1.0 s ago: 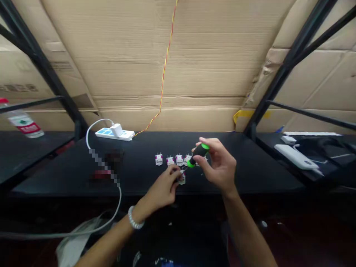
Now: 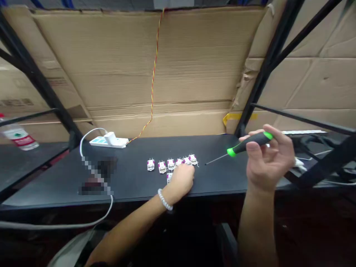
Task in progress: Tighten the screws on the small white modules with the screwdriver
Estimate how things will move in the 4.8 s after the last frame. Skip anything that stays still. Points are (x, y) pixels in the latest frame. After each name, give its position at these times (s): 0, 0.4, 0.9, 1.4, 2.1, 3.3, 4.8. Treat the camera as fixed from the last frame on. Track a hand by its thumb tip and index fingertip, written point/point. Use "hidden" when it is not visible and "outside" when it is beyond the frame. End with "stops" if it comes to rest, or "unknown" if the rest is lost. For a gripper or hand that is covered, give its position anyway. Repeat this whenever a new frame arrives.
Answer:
green and black screwdriver: (241, 148) (238, 149) (237, 149) (235, 149) (235, 149) (229, 150) (187, 160)
left hand: (189, 176)/(190, 180) (187, 176)/(191, 178) (186, 185)/(193, 189) (191, 191)/(196, 190) (201, 197)/(204, 197) (168, 178)/(170, 181) (174, 183)/(175, 185)
right hand: (246, 141)/(264, 127) (241, 142)/(260, 127) (238, 144)/(256, 128) (236, 144)/(253, 129) (235, 144)/(252, 129) (228, 145)/(242, 130) (185, 160)/(188, 143)

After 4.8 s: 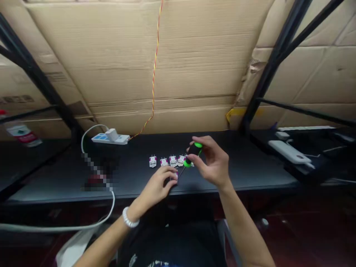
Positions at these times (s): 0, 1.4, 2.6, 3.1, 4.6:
green and black screwdriver: (190, 156) (183, 158) (181, 158) (181, 155) (178, 157)
right hand: (188, 157)/(191, 140) (183, 158)/(182, 139) (183, 155)/(181, 136) (185, 155)/(180, 136) (182, 156)/(174, 140)

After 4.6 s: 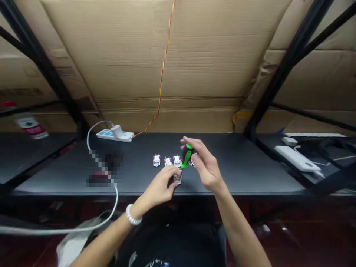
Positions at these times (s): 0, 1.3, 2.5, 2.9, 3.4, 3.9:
right hand: (190, 156)/(183, 140) (185, 162)/(184, 144) (187, 163)/(183, 143) (186, 160)/(181, 143) (187, 158)/(184, 140) (183, 160)/(182, 146)

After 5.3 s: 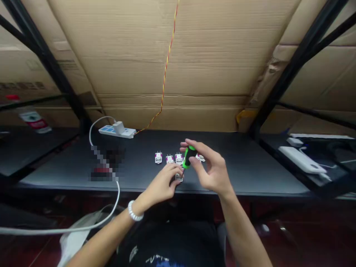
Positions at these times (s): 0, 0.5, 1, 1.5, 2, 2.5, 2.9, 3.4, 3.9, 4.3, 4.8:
green and black screwdriver: (188, 158) (189, 159) (190, 158) (196, 157) (210, 153) (209, 155) (211, 155) stops
small white and purple module: (179, 177) (179, 177) (179, 177) (177, 177) (147, 173) (153, 159) (157, 159) stops
small white and purple module: (170, 159) (170, 159) (170, 159) (170, 159) (170, 159) (170, 159) (170, 159) (171, 172) (179, 177) stops
left hand: (179, 180)/(184, 180) (179, 180)/(184, 180) (179, 180)/(184, 180) (175, 181)/(181, 180) (146, 175)/(150, 174) (153, 163)/(158, 159) (159, 163)/(165, 159) (171, 177)/(175, 171) (168, 165)/(179, 167) stops
right hand: (189, 158)/(183, 142) (187, 158)/(183, 146) (189, 157)/(185, 143) (192, 154)/(194, 140) (207, 151)/(210, 136) (205, 153)/(208, 138) (207, 153)/(210, 137) (208, 153)/(210, 138) (210, 154)/(214, 138) (209, 154)/(213, 138) (208, 155)/(211, 139)

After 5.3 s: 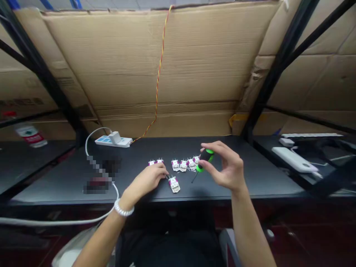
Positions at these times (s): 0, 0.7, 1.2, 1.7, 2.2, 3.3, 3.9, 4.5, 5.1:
green and black screwdriver: (202, 162) (203, 163) (201, 160) (193, 164) (196, 164) (198, 164) (190, 168) (187, 172) (188, 174)
left hand: (164, 174)/(169, 178) (162, 166)/(165, 170) (163, 165)/(165, 168) (163, 172)/(166, 174) (169, 171)/(172, 174) (174, 172)/(177, 176) (173, 168)/(168, 165) (169, 174)/(175, 175) (167, 176)/(177, 175)
right hand: (199, 162)/(200, 146) (200, 162)/(201, 147) (200, 161)/(197, 142) (190, 165)/(184, 150) (193, 164)/(187, 150) (195, 164)/(188, 150) (181, 171)/(180, 170) (177, 172)/(176, 175) (178, 173)/(179, 179)

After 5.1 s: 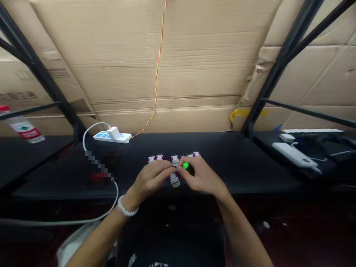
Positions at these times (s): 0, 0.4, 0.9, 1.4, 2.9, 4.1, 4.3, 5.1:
green and black screwdriver: (189, 169) (190, 167) (202, 161) (202, 161) (208, 156) (187, 158) (186, 159) (180, 160)
left hand: (167, 171)/(177, 171) (169, 170)/(174, 173) (172, 182)/(176, 186) (172, 179)/(175, 183) (173, 180)/(177, 184) stops
right hand: (178, 169)/(179, 175) (178, 166)/(179, 173) (189, 158)/(190, 164) (189, 158)/(191, 165) (204, 153)/(199, 141) (181, 158)/(187, 143) (179, 159)/(186, 144) (180, 159)/(178, 144)

